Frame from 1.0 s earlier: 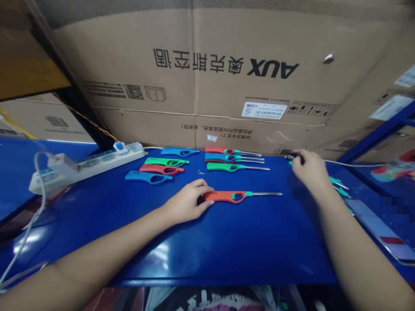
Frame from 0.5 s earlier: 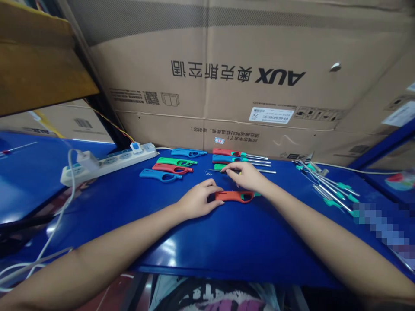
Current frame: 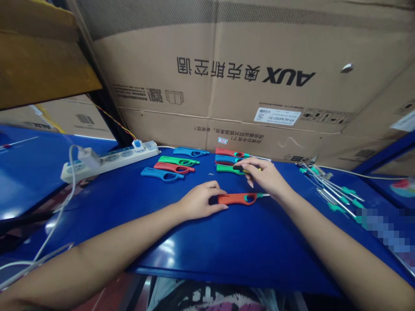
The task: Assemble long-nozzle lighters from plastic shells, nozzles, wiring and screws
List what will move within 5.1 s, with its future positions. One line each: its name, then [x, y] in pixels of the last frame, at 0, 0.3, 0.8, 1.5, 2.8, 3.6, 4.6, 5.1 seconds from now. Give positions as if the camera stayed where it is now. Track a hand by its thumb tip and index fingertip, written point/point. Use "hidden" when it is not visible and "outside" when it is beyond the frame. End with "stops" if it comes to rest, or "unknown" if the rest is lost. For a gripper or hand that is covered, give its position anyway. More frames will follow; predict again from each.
orange long-nozzle lighter: [241, 199] [246, 206] [247, 204] [251, 207] [250, 207] [246, 206] stops
black and yellow screwdriver: [244, 168] [260, 170] [269, 191] [268, 187] [259, 189] [251, 187] stops
tiny silver screw: hidden hidden [263, 227] [244, 214] [234, 208] [235, 209] hidden hidden
left hand: [228, 208]/[229, 195] [232, 218]/[234, 197] [230, 212]/[235, 197] [235, 220]/[241, 203] [234, 213]/[235, 215] [234, 217]/[235, 217] [232, 217]/[238, 205] [233, 218]/[237, 205]
right hand: [240, 165]/[235, 166] [264, 161]/[262, 166] [258, 170]/[267, 179] [268, 164]/[273, 176] [254, 176]/[258, 181] [244, 199]/[253, 171] [242, 196]/[252, 170] [243, 196]/[251, 169]

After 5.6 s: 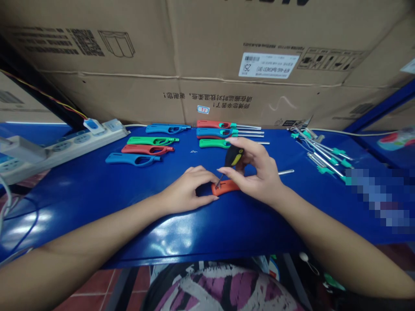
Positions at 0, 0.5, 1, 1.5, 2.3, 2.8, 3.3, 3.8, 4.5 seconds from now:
black and yellow screwdriver: [231, 161] [223, 167] [222, 162] [235, 165] [226, 161] [229, 167] [228, 159] stops
right hand: [223, 173]/[229, 141] [218, 175]/[207, 149] [225, 157]/[210, 138] [221, 170]/[215, 153] [235, 157]/[214, 138] [215, 180]/[207, 157] [235, 152]/[217, 135] [234, 148]/[218, 136] [235, 152]/[217, 139]

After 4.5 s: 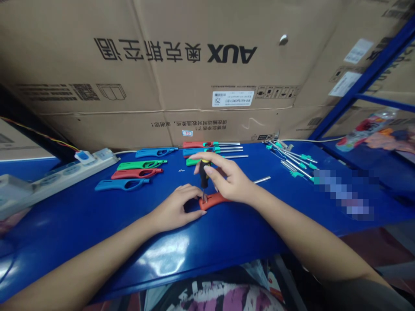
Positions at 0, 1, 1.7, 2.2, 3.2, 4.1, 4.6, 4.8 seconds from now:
orange long-nozzle lighter: [217, 199] [213, 200] [215, 200] [212, 200] [211, 201] [212, 203] [206, 207] [211, 204]
black and yellow screwdriver: [204, 176] [205, 176] [205, 179] [204, 184] [204, 182] [209, 181] [208, 190] [200, 178]
right hand: [208, 169]/[194, 160] [203, 176]/[187, 163] [205, 175]/[187, 161] [201, 181]/[192, 176] [206, 179]/[190, 168] [196, 187]/[194, 176] [193, 190]/[191, 187] [202, 181]/[184, 162]

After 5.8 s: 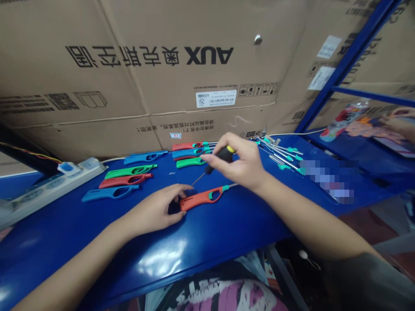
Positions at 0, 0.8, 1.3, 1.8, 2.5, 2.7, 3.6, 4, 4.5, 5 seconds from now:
orange long-nozzle lighter: [207, 197] [201, 199] [198, 184] [196, 147] [197, 159] stops
black and yellow screwdriver: [217, 162] [258, 141] hidden hidden [258, 154] stops
blue lighter shell half: [144, 158] [144, 158] [144, 158] [144, 158] [144, 158] [144, 158] [144, 158] [145, 156] [146, 154] [187, 170]
left hand: [183, 212]/[194, 191] [188, 209]/[187, 197] [182, 189]/[184, 182] [180, 151]/[180, 146] [186, 164]/[185, 158] [185, 163]/[182, 155] unknown
right hand: [203, 159]/[218, 157] [254, 141]/[253, 142] [249, 156]/[248, 150] [252, 151]/[250, 149] [232, 159]/[225, 151] [231, 159]/[224, 151] [232, 158]/[224, 152] [232, 157]/[224, 150] [232, 157]/[223, 151] [217, 177]/[211, 163]

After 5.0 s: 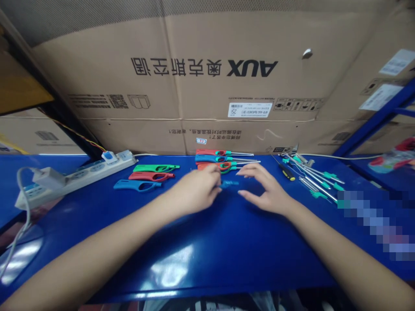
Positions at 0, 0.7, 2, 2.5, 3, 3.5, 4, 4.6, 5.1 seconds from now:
blue lighter shell half: [224, 184] [229, 191] [232, 196] [231, 197] [225, 195] [222, 193] [216, 193] [221, 189] [221, 189]
blue lighter shell half: hidden [228, 190] [228, 183] [218, 179] stops
small igniter with wires: hidden hidden hidden hidden [311, 168] [305, 148] [254, 168] [221, 191] [226, 184]
left hand: [218, 187]/[217, 187] [214, 196]/[217, 189] [213, 200]/[222, 196] [217, 204]/[213, 199] [215, 201]/[211, 199] [209, 199]/[206, 197] [208, 202]/[205, 195] [220, 200]/[221, 202] [215, 197]/[217, 185]
right hand: [241, 191]/[237, 176] [242, 199]/[244, 198] [243, 189]/[242, 190] [305, 179]/[309, 176] [308, 173]/[311, 172] [305, 151]/[303, 147] [261, 173]/[250, 168] [241, 194]/[232, 188] [244, 187]/[237, 183]

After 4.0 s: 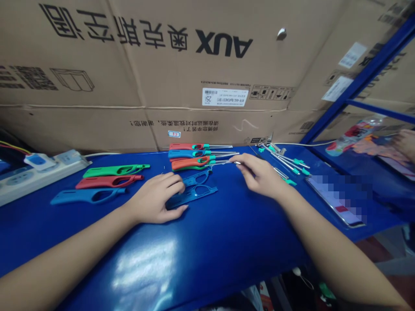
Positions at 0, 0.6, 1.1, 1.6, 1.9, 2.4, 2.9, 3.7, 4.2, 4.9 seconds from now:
small igniter with wires: [232, 162] [197, 192] [203, 183] [202, 193] [201, 193] [201, 196] [200, 198] [201, 188] [205, 192] [201, 198]
left hand: [184, 205]/[181, 197] [197, 203]/[198, 204] [192, 199]/[193, 186] [191, 202]/[185, 201] [188, 198]/[185, 203] [190, 197]/[183, 206] [195, 201]/[190, 207] [192, 197]/[198, 186] [194, 195]/[193, 194] [193, 193]/[194, 190]
right hand: [240, 167]/[229, 162] [219, 194]/[209, 187] [223, 184]/[215, 180] [220, 193]/[211, 190] [219, 195]/[210, 191] [216, 197]/[208, 193] [215, 203]/[202, 198] [217, 191]/[210, 189] [219, 193]/[209, 191] [219, 195]/[212, 198]

